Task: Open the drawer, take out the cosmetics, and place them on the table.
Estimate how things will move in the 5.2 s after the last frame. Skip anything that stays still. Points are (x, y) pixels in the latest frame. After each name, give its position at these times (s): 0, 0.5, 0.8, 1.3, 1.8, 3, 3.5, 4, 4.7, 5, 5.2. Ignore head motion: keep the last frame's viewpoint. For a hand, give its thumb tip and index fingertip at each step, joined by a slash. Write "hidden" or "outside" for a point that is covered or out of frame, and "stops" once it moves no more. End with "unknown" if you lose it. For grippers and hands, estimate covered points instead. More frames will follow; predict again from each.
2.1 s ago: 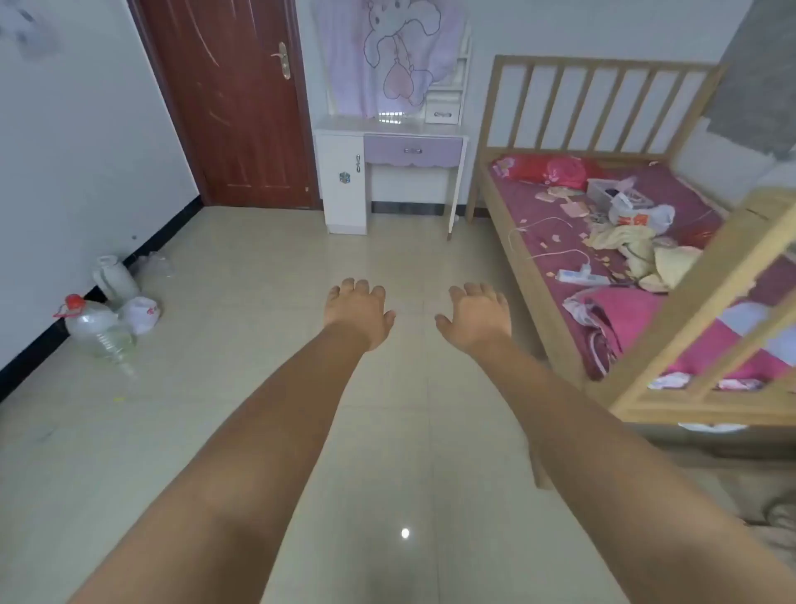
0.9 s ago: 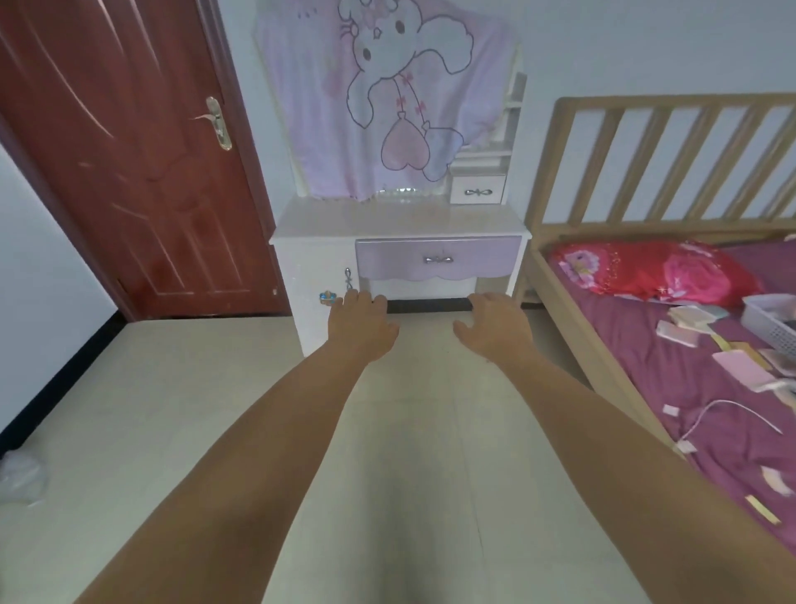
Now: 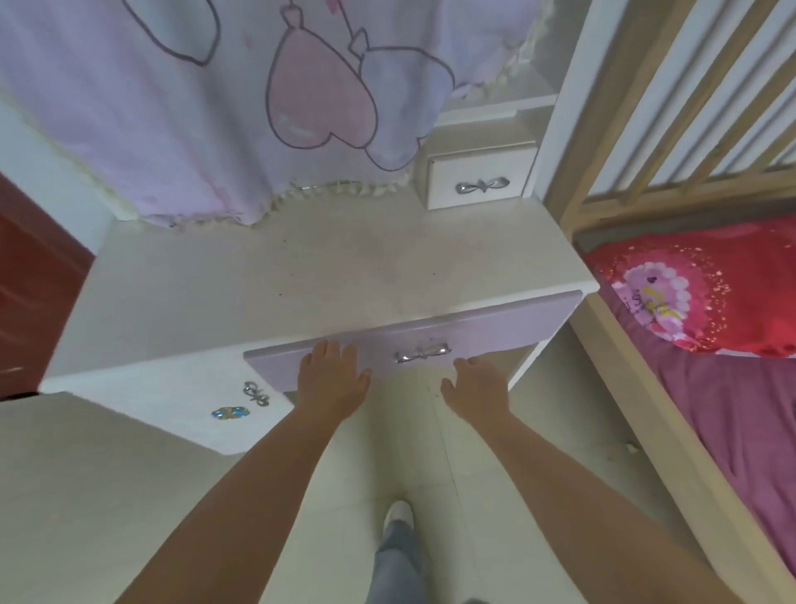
wide drawer with lilac front: (420, 341) (420, 342) (428, 352) (441, 381) (443, 392) (450, 418) stops
flat gray rectangular makeup case: hidden hidden hidden (376, 392) (376, 392) (376, 392) (376, 392) (382, 404) (299, 369) (185, 350) (146, 340)
beige foundation bottle with black cap: hidden hidden hidden (329, 384) (329, 384) (302, 398) (321, 398) (401, 379) (338, 341) (239, 320) (197, 309)
left hand: (368, 361)/(350, 337) (370, 350)/(367, 330) (361, 359)/(366, 343) (381, 414)/(380, 413) (381, 454)/(391, 430) (272, 418)/(276, 398) (269, 435)/(279, 410) (355, 402)/(364, 413) (289, 422)/(284, 360) (172, 409)/(170, 343) (126, 388)/(126, 339)
right hand: (448, 375)/(456, 367) (435, 349)/(434, 346) (435, 368)/(436, 361) (455, 419)/(456, 413) (453, 426)/(451, 415) (314, 420)/(321, 392) (328, 410)/(337, 404) (417, 360)/(409, 363) (324, 334)/(320, 326) (221, 306)/(230, 317) (182, 318)/(196, 303)

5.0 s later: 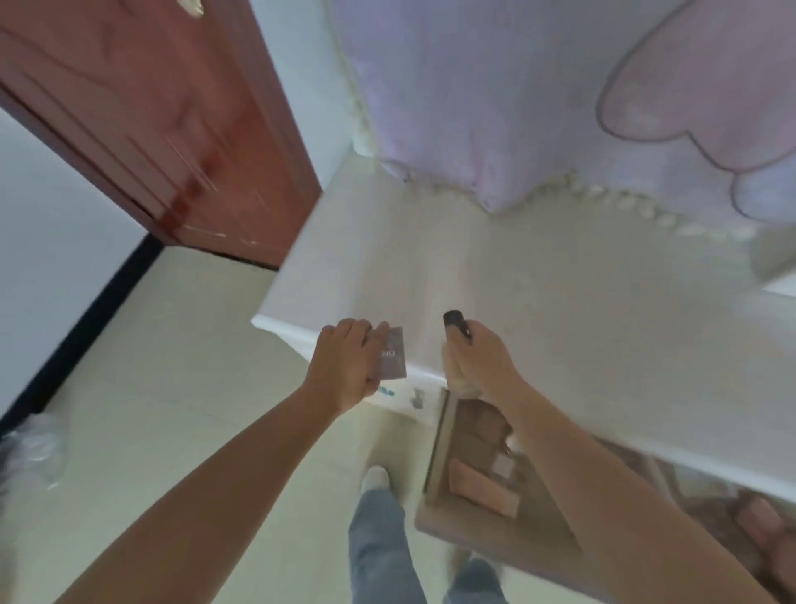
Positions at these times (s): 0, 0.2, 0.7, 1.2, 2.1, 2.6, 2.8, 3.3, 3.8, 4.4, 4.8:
flat gray rectangular makeup case: (386, 354) (348, 316) (324, 297) (303, 288) stops
beige foundation bottle with black cap: (459, 355) (411, 309) (363, 288) (361, 302) stops
peach cosmetic tube: (484, 488) (484, 488) hidden hidden (495, 494) (494, 453) (495, 433) (422, 327) (417, 314) (410, 328) (410, 328)
small round white jar: (599, 523) (599, 523) (599, 523) (599, 523) (599, 523) (528, 496) (540, 479) (488, 337) (464, 332) stops
tiny clear square case: (504, 466) (504, 466) (504, 466) (504, 466) (504, 466) (504, 466) (504, 466) (504, 466) (504, 466) (496, 485) (491, 489)
white oval bottle: (532, 434) (532, 434) (532, 434) (532, 434) (532, 434) (532, 434) (532, 434) (532, 434) (532, 434) (528, 487) (524, 491)
left hand: (357, 422)/(377, 344) (320, 368)/(332, 308) (318, 308)/(337, 263) (341, 328)/(344, 300) (492, 486)/(491, 474) (492, 458)/(476, 449) (494, 436)/(481, 413) (422, 317)/(412, 300) (406, 316)/(399, 302) (485, 477)/(491, 467) (485, 478)/(487, 469)
right hand: (446, 330)/(447, 341) (394, 315)/(409, 296) (347, 293)/(387, 263) (397, 326)/(399, 337) (570, 518)/(580, 493) (520, 493)/(539, 483) (525, 491)/(530, 454) (473, 349)/(488, 322) (452, 350)/(461, 316) (520, 483)/(551, 472) (516, 477)/(528, 447)

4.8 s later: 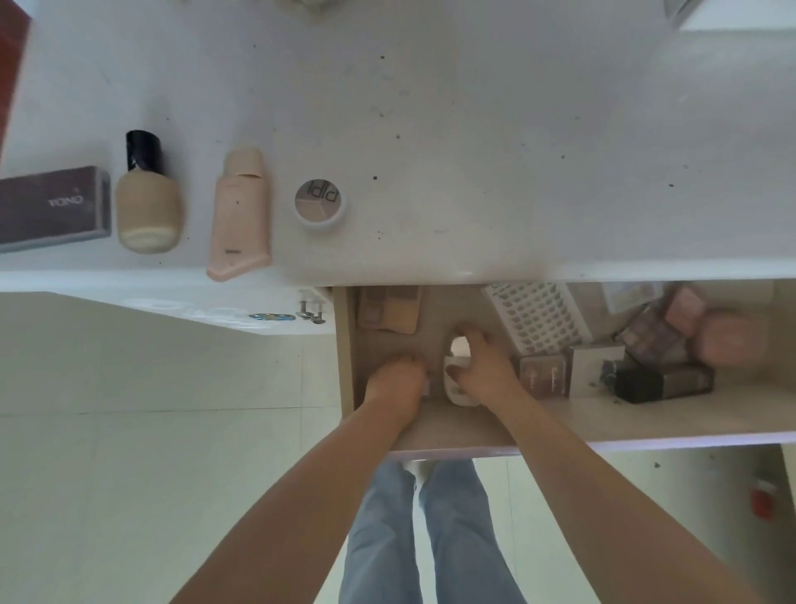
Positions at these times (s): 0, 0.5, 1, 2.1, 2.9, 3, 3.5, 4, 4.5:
tiny clear square case: (424, 385) (396, 215) (407, 210) (397, 215) stops
white oval bottle: (461, 372) (510, 257) (475, 220) (478, 212) stops
tan contour palette: (389, 309) (389, 309) (389, 309) (383, 306) (576, 258) (584, 224) (567, 209) (555, 214) (555, 214)
small mauve square eyeshadow palette: (542, 376) (542, 376) (542, 376) (539, 372) (687, 250) (701, 229) (679, 216) (673, 217) (673, 217)
left hand: (414, 376)/(415, 365) (377, 206)/(383, 176) (382, 176)/(387, 174) (414, 313)/(382, 276) (617, 313)/(577, 221) (629, 260)/(578, 181) (612, 225)/(558, 189) (632, 350)/(611, 329) (609, 360)/(597, 326)
right hand: (448, 362)/(455, 325) (505, 195)/(492, 172) (477, 154)/(463, 147) (534, 359)/(527, 329) (710, 227)/(735, 196) (715, 206)/(730, 190) (707, 191)/(703, 175) (727, 273)/(713, 266) (658, 389)/(634, 359)

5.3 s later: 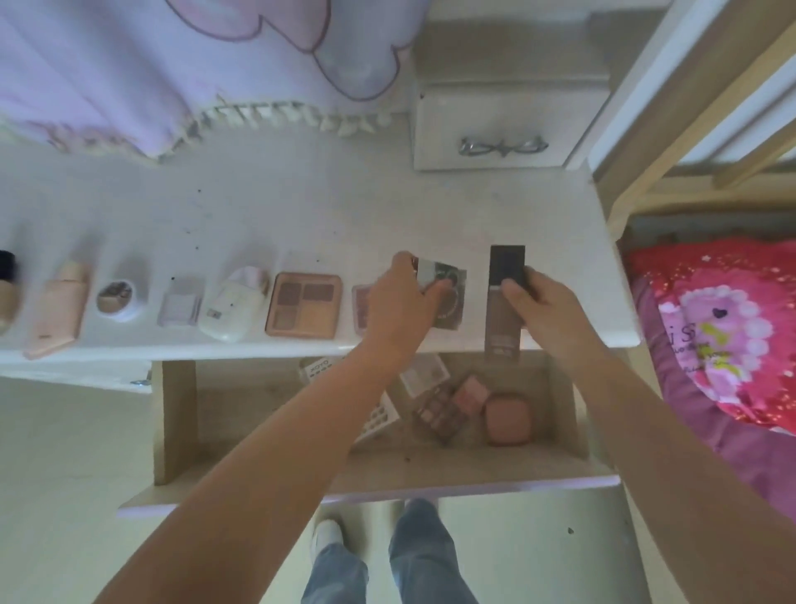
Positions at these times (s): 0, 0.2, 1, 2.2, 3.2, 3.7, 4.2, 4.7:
white square mirrored compact: (440, 294) (461, 295) (463, 296) (448, 295) stops
false eyelash tray: (361, 401) (361, 401) (361, 401) (347, 394) (530, 225) (534, 211) (526, 209) (526, 209)
clear square plastic case: (424, 374) (424, 374) (424, 374) (448, 393) (596, 294) (573, 305) (572, 295) (572, 295)
left hand: (449, 271)/(420, 262) (460, 273)/(428, 267) (443, 282)/(426, 262) (393, 409)/(317, 376) (512, 272)/(536, 179) (507, 247)/(549, 181) (510, 254)/(510, 232) (460, 425)/(433, 381)
right hand: (501, 276)/(493, 270) (516, 255)/(505, 273) (544, 279)/(531, 279) (434, 426)/(461, 388) (608, 338)/(599, 291) (591, 341)/(571, 306) (606, 330)/(599, 311) (493, 416)/(514, 393)

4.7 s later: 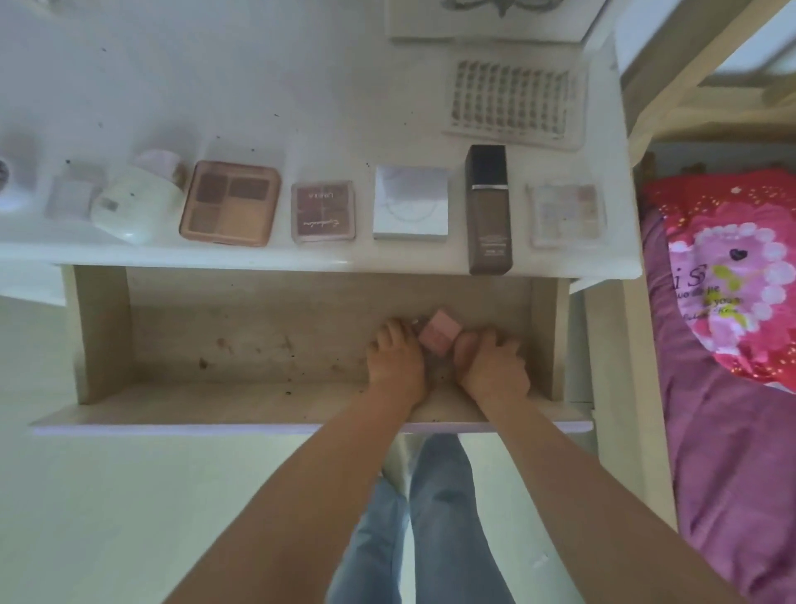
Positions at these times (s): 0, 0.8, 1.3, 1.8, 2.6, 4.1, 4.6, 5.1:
dark nine-pan eyeshadow palette: (417, 349) (369, 249) (301, 92) (303, 92) (302, 101) stops
rounded pink compact: (473, 352) (478, 269) (409, 71) (399, 75) (412, 84) stops
small pink square blush case: (440, 333) (440, 333) (440, 333) (440, 333) hidden (209, 76) (223, 102) (223, 102)
left hand: (425, 363)/(399, 315) (392, 280)/(332, 181) (331, 97)/(270, 76) (328, 93)/(271, 69) (312, 414)/(302, 431) (120, 164)/(122, 165) (65, 171)/(92, 165) (156, 466)/(160, 446)
right hand: (461, 356)/(488, 333) (442, 305)/(476, 203) (382, 87)/(417, 55) (376, 65)/(416, 27) (418, 344)/(453, 339) (182, 61)/(228, 55) (187, 131)/(230, 148) (339, 485)/(362, 492)

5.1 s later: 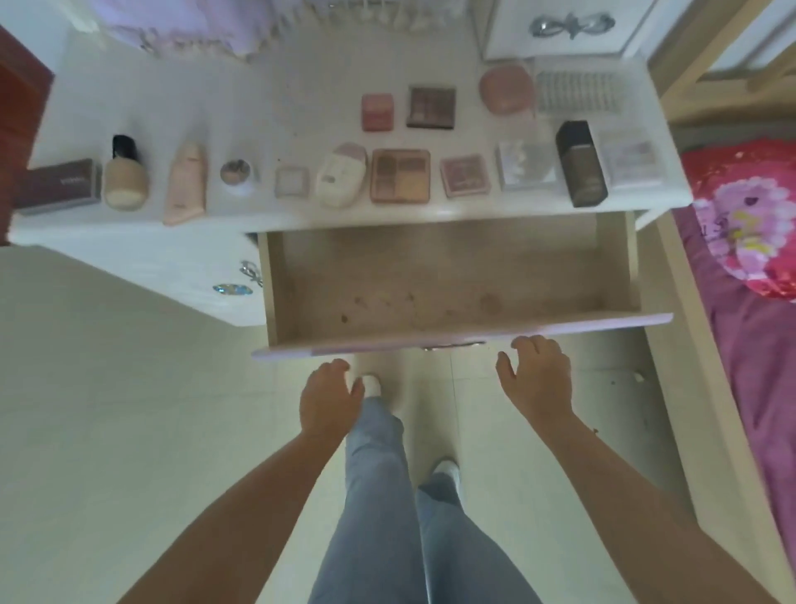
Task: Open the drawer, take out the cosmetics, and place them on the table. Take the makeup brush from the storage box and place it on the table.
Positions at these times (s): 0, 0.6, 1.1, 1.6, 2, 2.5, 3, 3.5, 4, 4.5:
wide drawer with lilac front: (454, 289) (457, 295) (451, 298) (445, 257) (437, 243) (428, 267) hidden hidden hidden hidden
left hand: (354, 373)/(346, 364) (369, 377)/(326, 353) (344, 387)/(325, 355) (355, 285)/(311, 262) (355, 267)/(310, 248) (313, 320)/(279, 282) outside unknown
right hand: (500, 365)/(513, 375) (456, 345)/(515, 334) (465, 331)/(533, 322) (442, 258)/(513, 251) (440, 241)/(509, 236) (354, 302)/(367, 264) outside unknown

